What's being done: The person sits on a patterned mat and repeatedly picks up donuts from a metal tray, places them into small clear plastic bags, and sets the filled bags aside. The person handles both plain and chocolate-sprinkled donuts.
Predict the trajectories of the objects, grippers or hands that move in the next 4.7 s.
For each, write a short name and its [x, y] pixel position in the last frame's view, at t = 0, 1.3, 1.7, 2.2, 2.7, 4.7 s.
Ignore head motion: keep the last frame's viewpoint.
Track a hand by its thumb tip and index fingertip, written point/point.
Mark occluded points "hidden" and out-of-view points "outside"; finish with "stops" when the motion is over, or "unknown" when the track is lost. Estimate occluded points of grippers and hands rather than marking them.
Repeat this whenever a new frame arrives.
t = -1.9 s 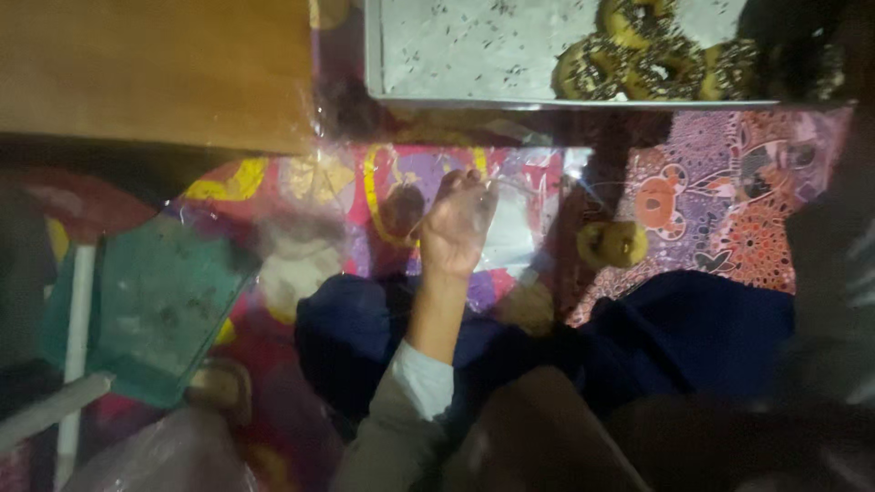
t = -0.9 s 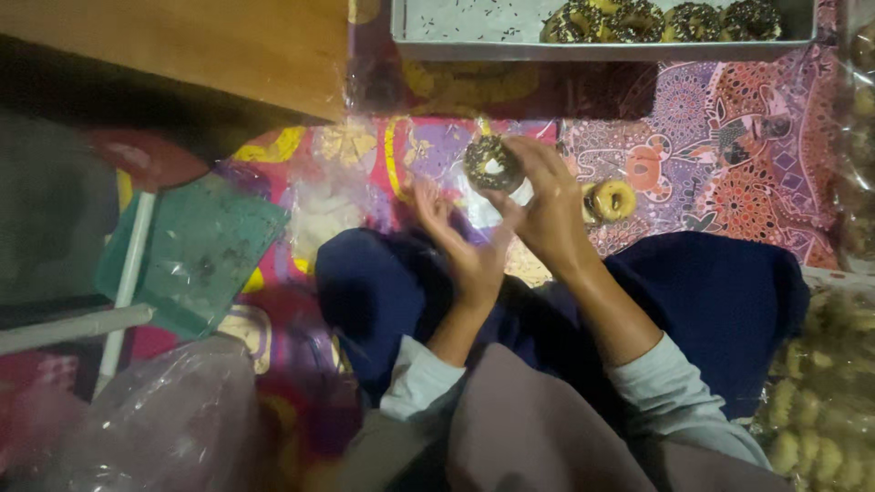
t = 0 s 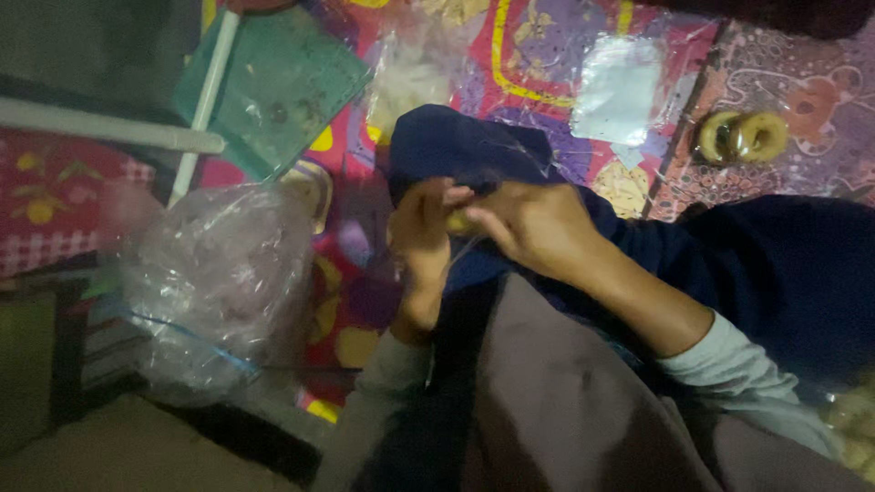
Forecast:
chocolate-sprinkled donut: [461, 219] [454, 235] [445, 181] [661, 145] [775, 140] hidden
small clear plastic bag: [465, 223] [454, 226] [450, 176] [660, 149] [773, 142] hidden
pair of bagged donuts: [742, 138] [742, 138] [742, 138] [742, 138] [780, 160] hidden
left hand: [438, 190]/[452, 188] [401, 214]/[416, 211] [412, 217]/[420, 222] [622, 163]/[616, 164] [777, 141]/[749, 135] [765, 237]/[779, 225]
right hand: [481, 211]/[486, 205] [481, 195]/[481, 205] [493, 172]/[497, 182] [682, 131]/[685, 120] [804, 126]/[819, 135] outside

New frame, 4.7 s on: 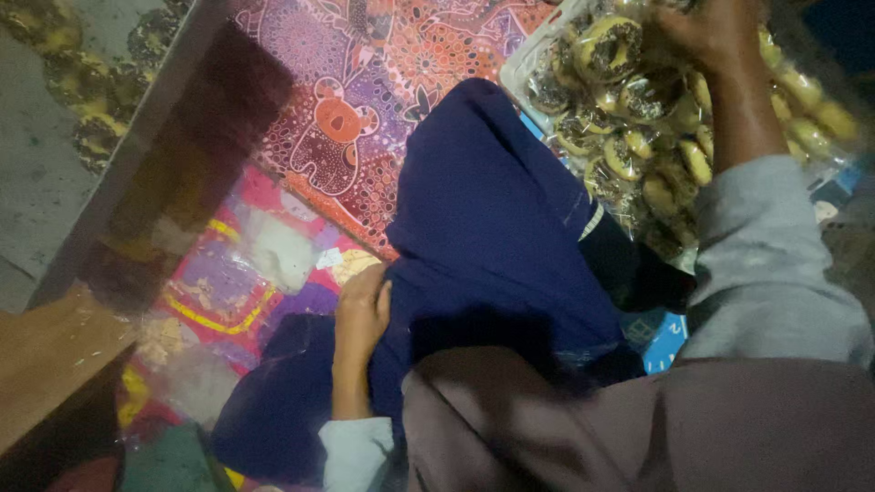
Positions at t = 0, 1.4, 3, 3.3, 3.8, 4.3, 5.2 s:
chocolate-sprinkled donut: hidden hidden [28, 168] outside [132, 406] [265, 484] outside
small clear plastic bag: hidden [223, 314] [183, 355] [178, 359] [174, 370] [265, 483] outside
left hand: [383, 285]/[379, 266] [214, 333]/[181, 339] [123, 378]/[124, 367] [127, 396]/[123, 378] [176, 372]/[214, 330] outside outside
right hand: [668, 13]/outside [214, 314]/[215, 307] [2, 165]/outside [38, 312]/outside [146, 431]/[79, 421] outside outside/[223, 488]

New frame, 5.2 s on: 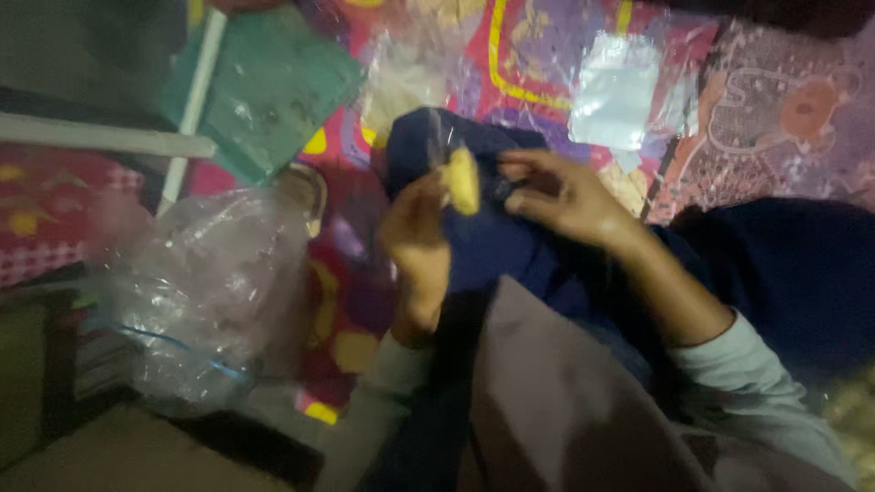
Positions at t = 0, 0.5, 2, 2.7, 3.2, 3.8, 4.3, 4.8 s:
chocolate-sprinkled donut: [462, 182] [469, 207] [707, 186] stops
small clear plastic bag: [458, 171] [473, 198] [707, 184] stops
yellow donut with chocolate topping: hidden hidden outside outside outside outside [526, 13] [426, 224]
small clear plastic bag: hidden hidden [698, 83] [683, 44] outside outside [503, 11] [421, 222]
left hand: [434, 186]/[442, 173] [425, 187]/[440, 182] [702, 53]/[706, 50] [665, 25]/[668, 11] outside outside [485, 59]/[469, 30] [399, 208]/[414, 203]
right hand: [508, 193]/[502, 151] [485, 166]/[469, 174] [764, 74]/[808, 30] [685, 56]/[688, 7] outside outside [504, 72]/outside [447, 221]/[444, 210]

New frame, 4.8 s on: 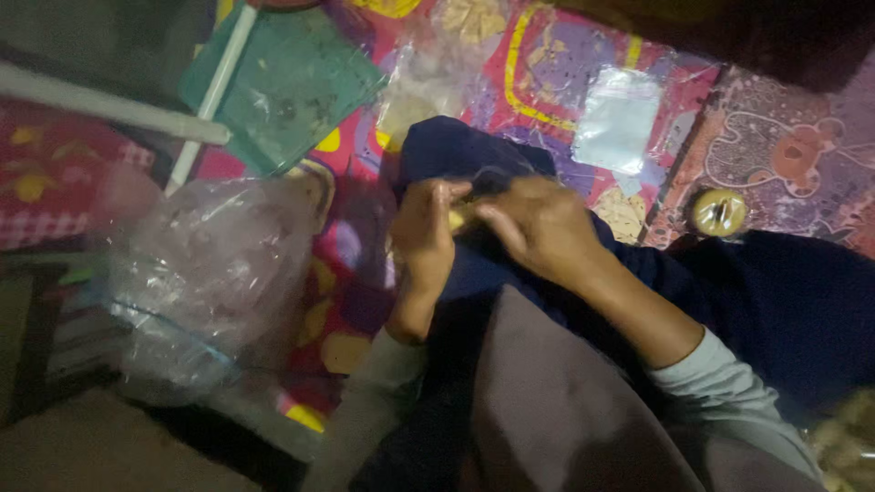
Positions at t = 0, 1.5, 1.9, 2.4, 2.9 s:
yellow donut with chocolate topping: [462, 215] [468, 186] [541, 181] [803, 206] [806, 208]
small clear plastic bag: [468, 208] [471, 184] [544, 176] [807, 205] [806, 208]
small clear plastic bag: hidden hidden hidden [639, 120] [670, 92]
left hand: [442, 193]/[455, 191] [420, 202]/[428, 208] [516, 202]/[513, 206] [640, 109]/[638, 90] [669, 129]/[682, 112]
right hand: [491, 210]/[489, 199] [501, 169]/[490, 172] [572, 187]/[583, 172] [798, 191]/[829, 177] [716, 78]/[724, 75]

